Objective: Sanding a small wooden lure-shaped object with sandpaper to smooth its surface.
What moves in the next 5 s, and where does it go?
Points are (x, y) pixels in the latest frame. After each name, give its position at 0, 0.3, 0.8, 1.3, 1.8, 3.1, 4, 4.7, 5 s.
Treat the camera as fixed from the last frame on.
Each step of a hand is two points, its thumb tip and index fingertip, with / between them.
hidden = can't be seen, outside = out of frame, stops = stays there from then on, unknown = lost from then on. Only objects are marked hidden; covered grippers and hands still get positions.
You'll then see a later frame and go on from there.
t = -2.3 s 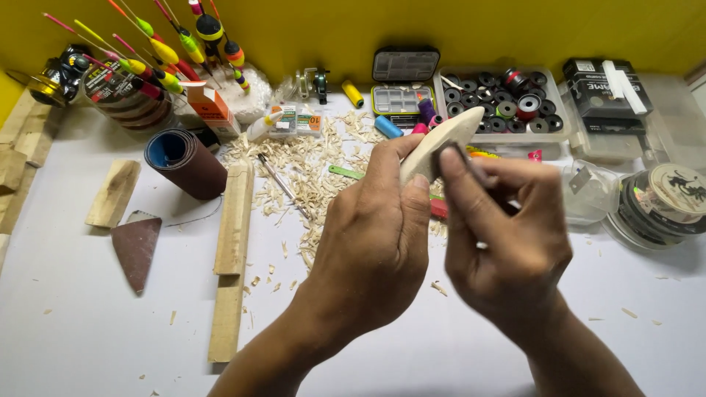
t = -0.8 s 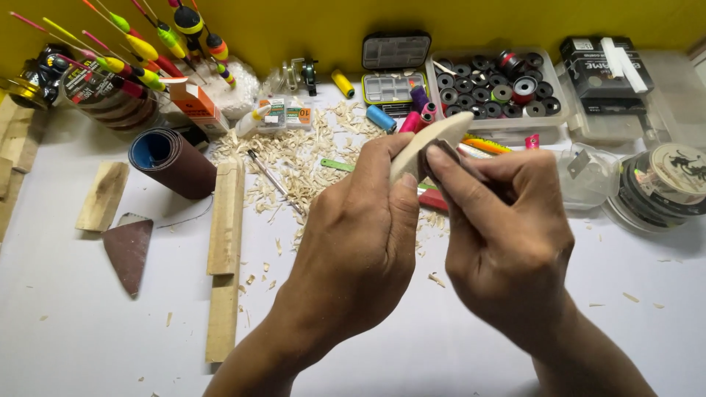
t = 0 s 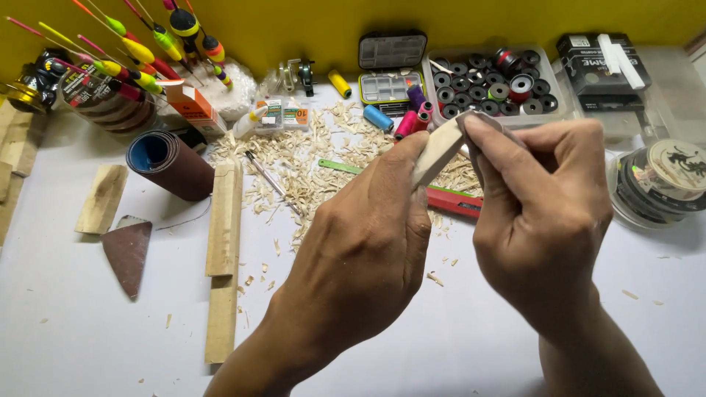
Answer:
carved wooden lure blank: (425, 162) (427, 160) (414, 147) (417, 148) (409, 171) (389, 184) (402, 193) (415, 198) (416, 192)
folded brown sandpaper piece: (481, 143) (490, 133) (522, 134) (521, 148) (474, 167) (438, 212) (466, 207) (474, 220) (469, 221)
left hand: (422, 191)/(428, 135) (420, 194)/(422, 133) (384, 176)/(402, 132) (388, 164)/(412, 146) (413, 186)/(424, 192) (403, 180)/(402, 223) (412, 205)/(433, 182) (422, 213)/(438, 181) (424, 207)/(439, 160)
right hand: (476, 142)/(477, 116) (487, 125)/(479, 102) (532, 105)/(521, 73) (505, 144)/(534, 87) (459, 161)/(468, 115) (437, 187)/(438, 155) (472, 168)/(465, 139) (491, 176)/(482, 146) (489, 189)/(482, 149)

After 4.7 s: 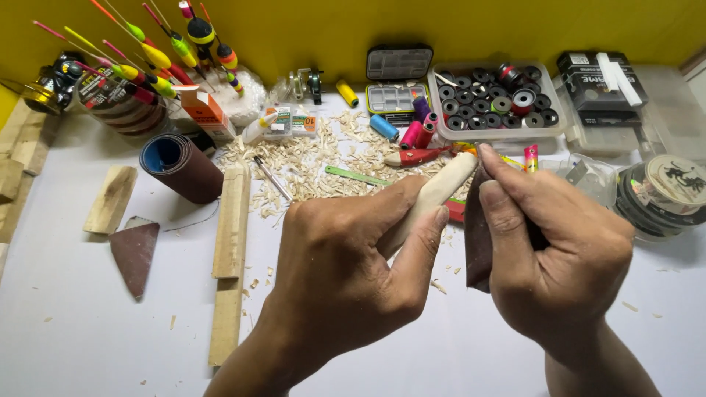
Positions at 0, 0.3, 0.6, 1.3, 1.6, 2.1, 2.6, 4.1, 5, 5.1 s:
carved wooden lure blank: (427, 200) (428, 194) (422, 194) (393, 210) (394, 213) (399, 215) (401, 209) (411, 208) (416, 207) (412, 212)
folded brown sandpaper piece: (481, 224) (477, 224) (471, 223) (450, 229) (462, 240) (464, 248) (464, 242) (466, 228) (447, 270) (458, 236)
left hand: (434, 215)/(449, 184) (436, 209)/(450, 165) (432, 209)/(440, 166) (413, 216)/(406, 208) (415, 221)/(406, 221) (422, 221)/(421, 196) (424, 214)/(422, 183) (425, 218)/(431, 189) (416, 219)/(418, 213) (420, 216)/(428, 193)
right hand: (497, 182)/(489, 153) (496, 194)/(489, 156) (488, 189)/(482, 156) (448, 197)/(433, 169) (454, 205)/(436, 183) (457, 214)/(438, 185) (458, 208)/(440, 180) (464, 193)/(455, 165) (442, 240)/(428, 203) (454, 206)/(444, 173)

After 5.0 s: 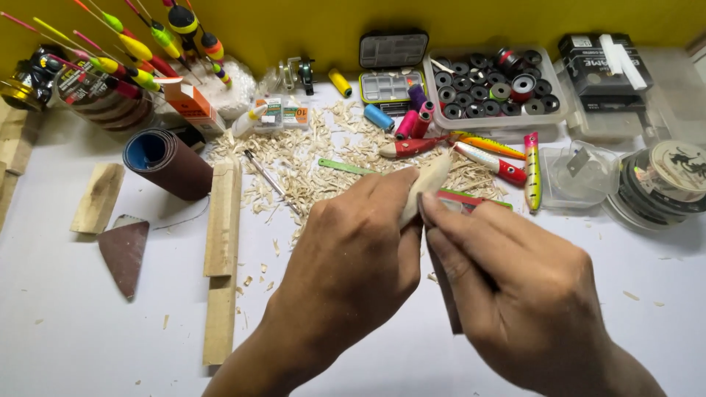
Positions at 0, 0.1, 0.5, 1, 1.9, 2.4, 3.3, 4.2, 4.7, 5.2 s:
carved wooden lure blank: (410, 204) (407, 209) (411, 207) (413, 208) (408, 205) (406, 204) (422, 199) (438, 183) (419, 207) (413, 205)
folded brown sandpaper piece: (443, 271) (455, 233) (449, 273) (448, 276) (464, 233) (463, 219) (484, 205) (510, 201) (492, 182) (492, 194)
left hand: (411, 216)/(413, 210) (415, 213)/(423, 188) (411, 218)/(420, 201) (408, 221)/(419, 214) (414, 211)/(422, 195) (410, 215)/(419, 198) (419, 178)/(429, 196) (384, 197)/(383, 164) (432, 239)/(431, 184) (423, 223)/(425, 190)
right hand: (438, 239)/(423, 200) (451, 202)/(440, 167) (444, 241)/(424, 205) (440, 245)/(423, 207) (458, 197)/(444, 172) (461, 185)/(446, 162) (457, 205)/(449, 178) (489, 189)/(493, 223) (465, 211)/(463, 176) (450, 223)/(461, 193)

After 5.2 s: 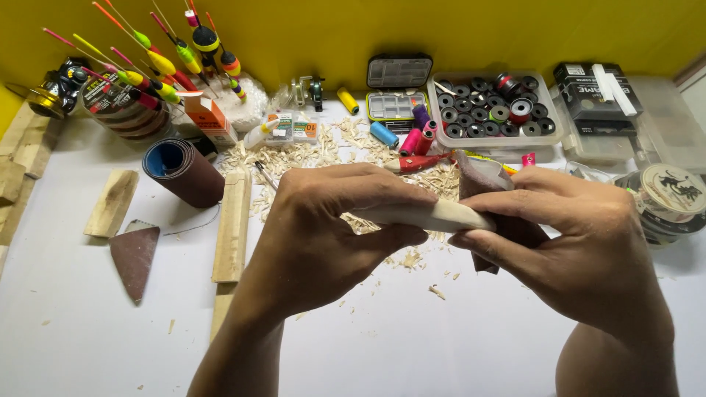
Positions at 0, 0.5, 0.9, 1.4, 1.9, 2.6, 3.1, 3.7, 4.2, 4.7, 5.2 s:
carved wooden lure blank: (421, 215) (415, 182) (416, 200) (422, 197) (419, 194) (411, 195) (415, 195) (415, 197) (411, 194) (423, 202) (425, 199)
folded brown sandpaper piece: (494, 207) (490, 223) (495, 214) (503, 176) (476, 199) (447, 240) (453, 239) (451, 247) (490, 250) (481, 230) (462, 232)
left hand: (431, 231)/(434, 201) (387, 155)/(396, 121) (422, 213)/(419, 186) (430, 208)/(418, 210) (429, 192)/(443, 194) (409, 187)/(397, 228) (418, 189)/(410, 227) (420, 198)/(445, 176) (422, 194)/(429, 174) (440, 203)/(461, 179) (423, 192)/(414, 235)
right hand: (456, 233)/(466, 205) (469, 236)/(463, 214) (482, 211)/(466, 202) (490, 186)/(498, 146) (466, 185)/(468, 162) (443, 234)/(433, 203) (451, 227)/(443, 200) (447, 232)/(439, 205) (479, 217)/(467, 191) (482, 195)/(474, 173) (460, 214)/(454, 190)

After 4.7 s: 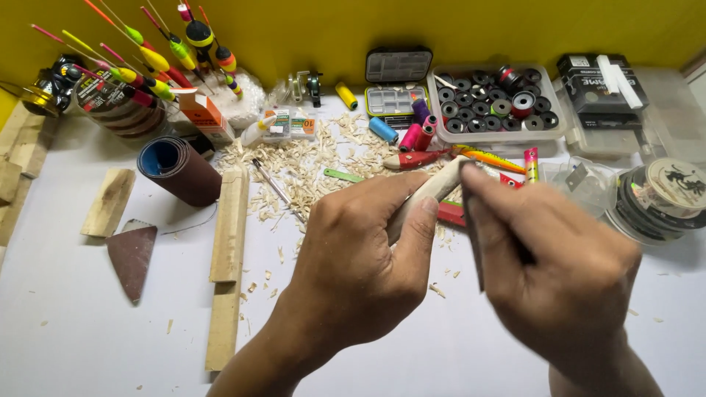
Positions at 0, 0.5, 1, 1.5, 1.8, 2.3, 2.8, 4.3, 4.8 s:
folded brown sandpaper piece: (478, 228) (458, 231) hidden hidden hidden hidden (447, 232) hidden (482, 226)
left hand: (434, 201)/(457, 176) (417, 190)/(408, 234) (419, 182)/(444, 189) (417, 177)/(408, 236) (418, 176)/(407, 240) (416, 171)/(424, 225) (418, 184)/(405, 233) (410, 182)/(410, 228) (401, 179)/(371, 232)
right hand: (479, 192)/(470, 169) (456, 212)/(450, 187) (441, 226)/(435, 196) (442, 230)/(435, 195) (424, 258)/(413, 218) (430, 254)/(418, 213) (441, 234)/(431, 201) (426, 257)/(417, 227) (476, 189)/(467, 165)

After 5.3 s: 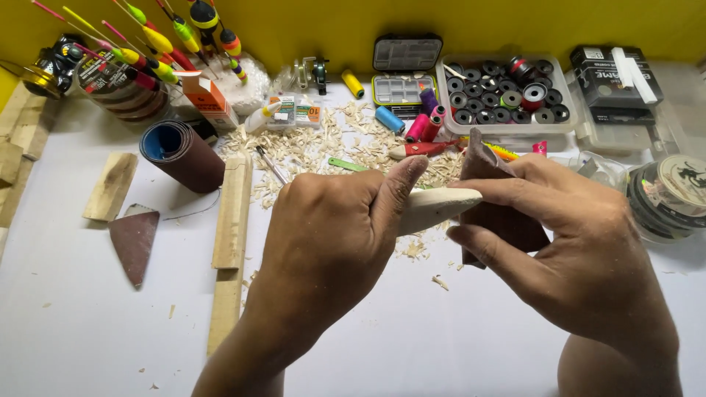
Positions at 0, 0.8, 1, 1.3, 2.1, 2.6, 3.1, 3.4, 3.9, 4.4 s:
carved wooden lure blank: (410, 211) (430, 249) (418, 234) (433, 252) (416, 194) (420, 201) (415, 202) (419, 208) stops
folded brown sandpaper piece: (494, 205) (505, 216) (512, 208) (561, 201) (539, 215) (501, 210) (459, 249) (475, 225) (475, 232) (472, 230)
left hand: (416, 170)/(383, 228) (442, 215)/(414, 241) (432, 198)/(384, 243) (448, 217)/(395, 261) (423, 191)/(398, 212) (423, 192)/(436, 194) (411, 187)/(435, 169) (418, 193)/(445, 188) (425, 194)/(455, 167) (421, 197)/(448, 174)
right hand: (453, 229)/(457, 188) (462, 259)/(464, 213) (481, 224)/(466, 199) (523, 216)/(606, 93) (526, 190)/(521, 154) (485, 186)/(485, 158) (455, 214)/(453, 201) (478, 187)/(475, 163) (481, 195)/(472, 168) (479, 193)/(471, 167)

